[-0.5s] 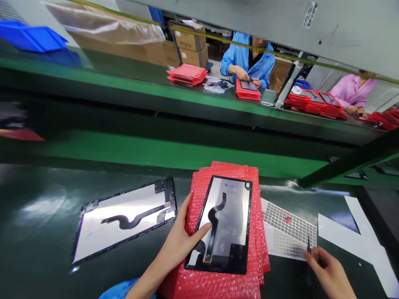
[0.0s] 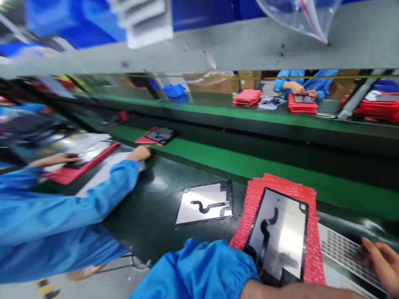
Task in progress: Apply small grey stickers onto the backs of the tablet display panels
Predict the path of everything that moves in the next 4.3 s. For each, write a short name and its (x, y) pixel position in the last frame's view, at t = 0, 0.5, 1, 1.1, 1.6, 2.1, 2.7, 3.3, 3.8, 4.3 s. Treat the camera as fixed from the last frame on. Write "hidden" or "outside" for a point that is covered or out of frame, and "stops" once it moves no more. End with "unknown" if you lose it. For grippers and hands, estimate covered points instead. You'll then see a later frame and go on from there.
black tweezers: (391, 293) (374, 257) (356, 251) (367, 257) (353, 246) (352, 246) (354, 242) (330, 233) (326, 232) (325, 231)

